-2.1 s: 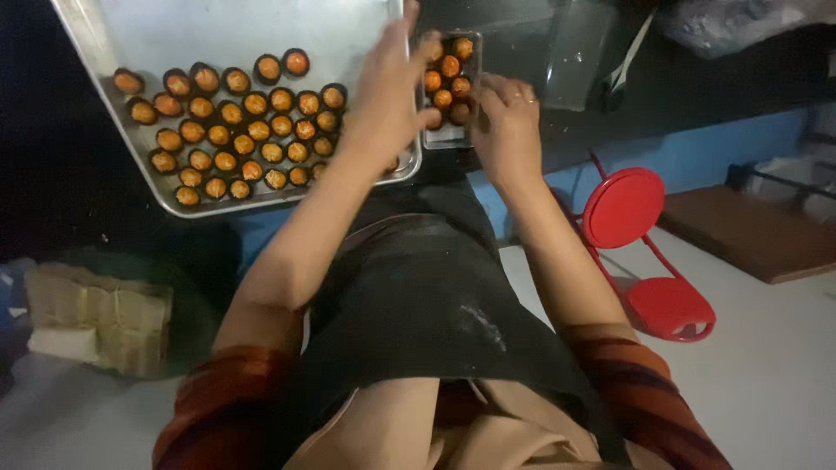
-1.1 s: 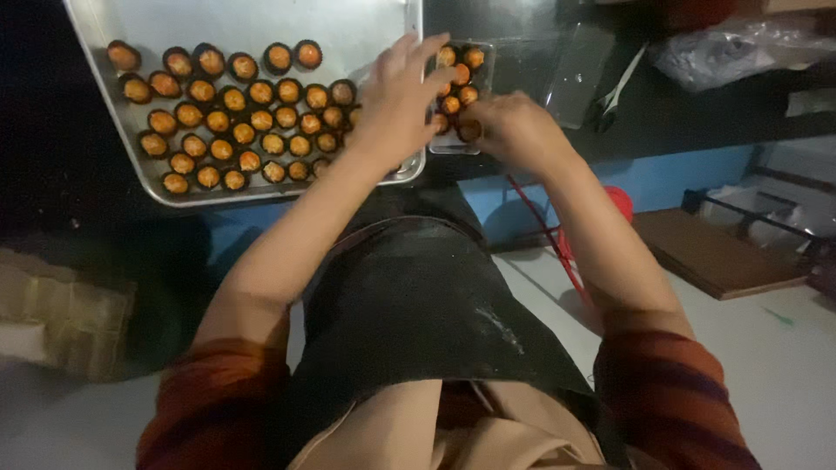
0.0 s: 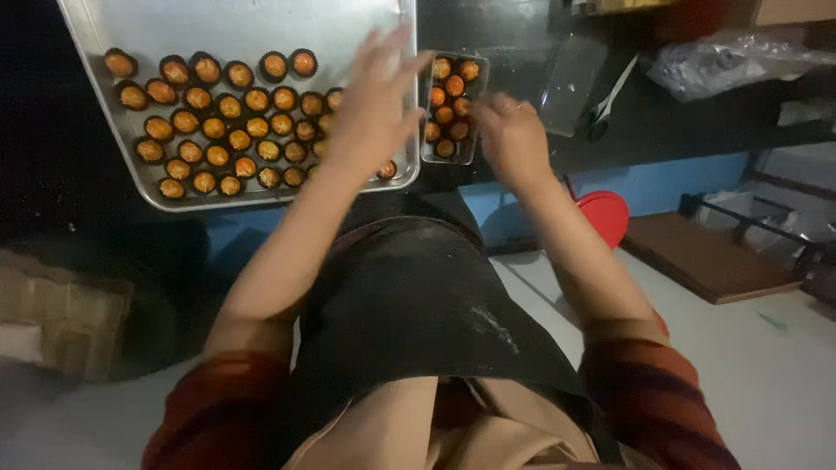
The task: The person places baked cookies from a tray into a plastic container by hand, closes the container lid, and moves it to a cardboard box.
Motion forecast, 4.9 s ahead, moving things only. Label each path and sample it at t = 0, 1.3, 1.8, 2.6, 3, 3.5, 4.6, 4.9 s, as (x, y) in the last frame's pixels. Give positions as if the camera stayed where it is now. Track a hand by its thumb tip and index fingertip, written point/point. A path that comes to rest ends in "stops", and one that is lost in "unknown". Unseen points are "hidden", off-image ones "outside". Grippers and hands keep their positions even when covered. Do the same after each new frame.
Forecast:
cookie in dark paper cup: hidden (338, 102) (461, 76) (463, 59) (463, 52) stops
cookie in dark paper cup: hidden hidden (382, 145) (378, 145) hidden hidden (476, 76) (476, 76)
cookie in dark paper cup: hidden hidden hidden hidden (345, 153) hidden (386, 126) (400, 112)
left hand: (422, 117)/(433, 58) (317, 167)/(317, 146) (398, 148)/(404, 132) (376, 161)/(376, 144) (351, 163)/(341, 148) (341, 153)/(343, 150) (383, 137)/(377, 130) (448, 67)/(445, 81)
right hand: (486, 125)/(474, 110) (363, 136)/(345, 122) (450, 91)/(464, 71) (461, 83)/(470, 63) (391, 157)/(370, 143) (433, 129)/(430, 114) (508, 93)/(526, 73) (513, 109)/(523, 95)

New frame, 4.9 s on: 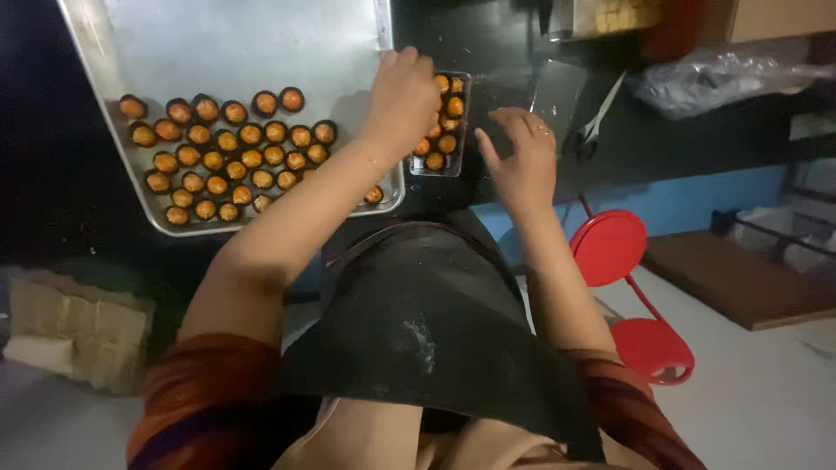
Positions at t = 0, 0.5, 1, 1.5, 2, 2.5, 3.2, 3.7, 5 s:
cookie in dark paper cup: (380, 142) (402, 120) (423, 98) stops
cookie in dark paper cup: (374, 195) (374, 195) (374, 195) (373, 191) (372, 188) (437, 119) stops
cookie in dark paper cup: (349, 196) (349, 196) (349, 196) (349, 196) (347, 195) (348, 193) (423, 132) stops
left hand: (425, 99)/(422, 113) (418, 102)/(417, 110) (410, 136)/(390, 120) (342, 210)/(342, 190) (356, 207)/(352, 187) (347, 210)/(337, 202) (418, 144)/(412, 139) (415, 167)/(405, 154) (318, 203)/(298, 200)
right hand: (483, 137)/(491, 124) (485, 146)/(491, 133) (456, 95)/(446, 97) (384, 206)/(362, 191) (383, 203)/(372, 196) (442, 135)/(446, 124) (469, 139)/(468, 123) (445, 144)/(439, 129) (445, 151)/(455, 136)

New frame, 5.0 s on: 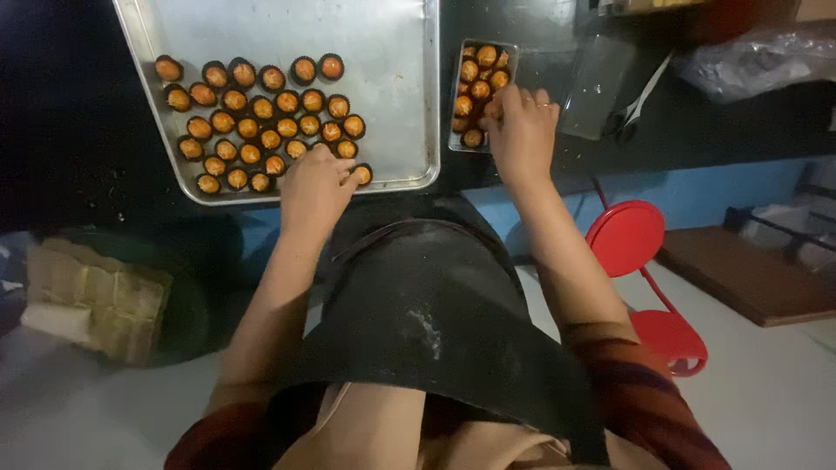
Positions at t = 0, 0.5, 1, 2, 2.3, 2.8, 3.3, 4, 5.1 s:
cookie in dark paper cup: (362, 174) (362, 174) (362, 172) (476, 128) (475, 126) (475, 136) stops
cookie in dark paper cup: (337, 174) (337, 174) (337, 174) (337, 174) (337, 174) (337, 174) (351, 174) (461, 139) (462, 155)
left hand: (357, 176)/(336, 173) (330, 187)/(316, 187) (339, 192)/(319, 179) (348, 179)/(341, 172) (337, 184)/(326, 177) (296, 191)/(286, 184) (312, 187)/(303, 177) (390, 176)/(390, 170) (342, 199)/(339, 190)
right hand: (488, 128)/(502, 111) (430, 162)/(422, 149) (381, 182)/(358, 179) (482, 145)/(480, 128) (487, 131)/(485, 118) (346, 182)/(322, 181) (358, 186)/(336, 178) (472, 157)/(464, 137) (357, 153)/(349, 124)

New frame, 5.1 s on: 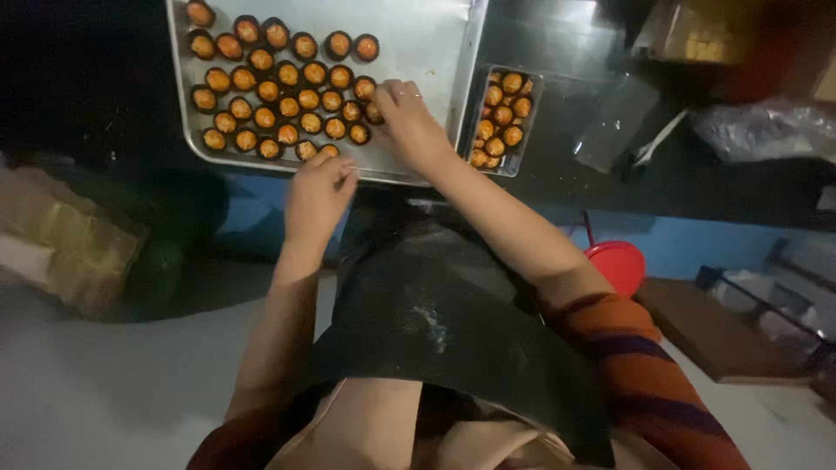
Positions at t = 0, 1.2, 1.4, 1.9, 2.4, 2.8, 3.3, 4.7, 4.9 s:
cookie in dark paper cup: (374, 112) (509, 163) (507, 163) (508, 163) (508, 163) (508, 163) (508, 163) hidden hidden
cookie in dark paper cup: (358, 133) (358, 133) (358, 133) (358, 133) (406, 130) (533, 87) stops
cookie in dark paper cup: (366, 48) (366, 48) (366, 48) (366, 48) (366, 48) (366, 48) (366, 48) (507, 77) (509, 76)
left hand: (354, 179)/(353, 169) (483, 148)/(468, 135) (482, 148)/(466, 135) (399, 207)/(383, 209) (358, 188)/(345, 187) (388, 177)/(379, 171) (378, 178)/(366, 172) (366, 178)/(358, 172) (357, 175)/(346, 168)
right hand: (378, 136)/(376, 105) (515, 176)/(508, 165) (511, 176)/(504, 166) (382, 165)/(378, 123) (399, 148)/(411, 128) (523, 109)/(545, 96) (524, 107)/(552, 88) (511, 92)/(515, 77) (512, 92)/(515, 79)

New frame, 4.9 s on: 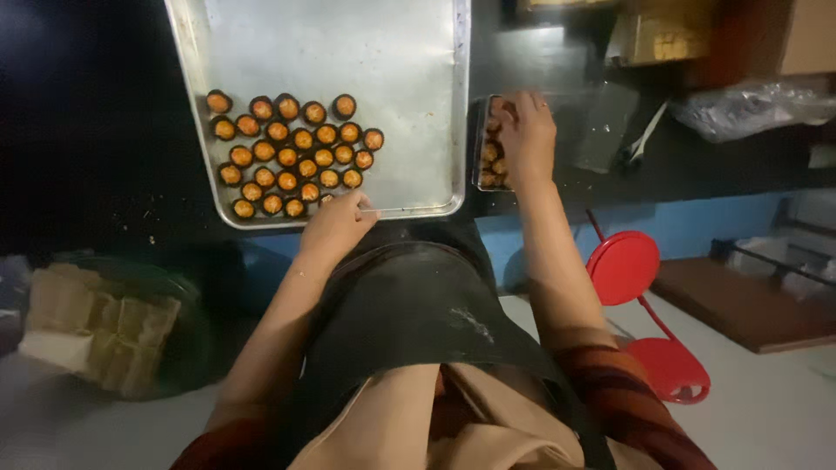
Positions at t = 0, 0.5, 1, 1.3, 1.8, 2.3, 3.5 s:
cookie in dark paper cup: (374, 138) (371, 137) (516, 123) stops
cookie in dark paper cup: (363, 159) (363, 159) (363, 159) (363, 159) (363, 159) (390, 159) (526, 144)
cookie in dark paper cup: hidden hidden hidden hidden (351, 180) (350, 180) (505, 141)
left hand: (380, 218)/(366, 212) (360, 200)/(351, 183) (378, 178)/(366, 152) (374, 179)/(361, 153) (337, 184)/(317, 163) (360, 196)/(334, 178) (503, 159)/(495, 146)
right hand: (504, 119)/(504, 108) (375, 159)/(362, 147) (509, 138)/(525, 120) (505, 134)/(523, 122) (458, 150)/(473, 127) (386, 174)/(387, 156) (528, 165)/(533, 143)

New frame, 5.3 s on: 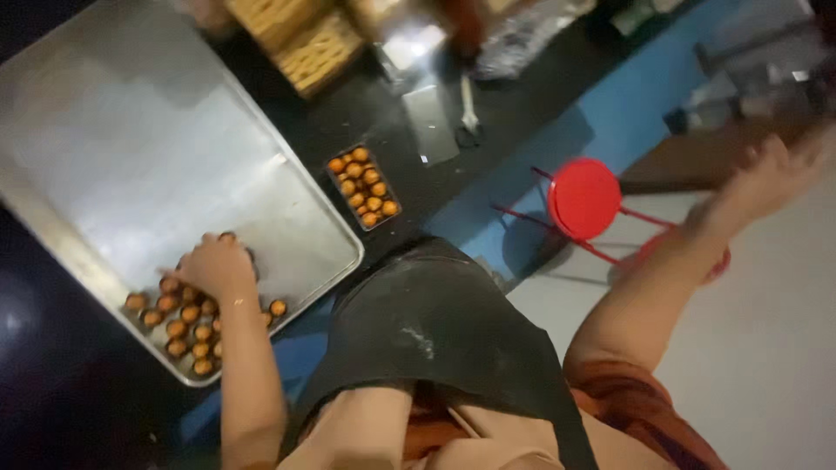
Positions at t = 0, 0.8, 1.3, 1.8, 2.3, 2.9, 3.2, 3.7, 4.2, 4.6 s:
cookie in dark paper cup: (229, 240) (312, 183) (366, 192) hidden hidden hidden hidden hidden hidden hidden
cookie in dark paper cup: (239, 255) (239, 255) (239, 255) (239, 255) (239, 255) (236, 258) (252, 250) stops
left hand: (229, 248)/(221, 258) (323, 195)/(309, 184) (375, 208)/(363, 191) (371, 203)/(363, 193) (355, 234)/(334, 227) (258, 293)/(227, 289) (256, 286)/(227, 281) (256, 285)/(234, 277) (255, 289)/(238, 282) (259, 293)/(242, 286)

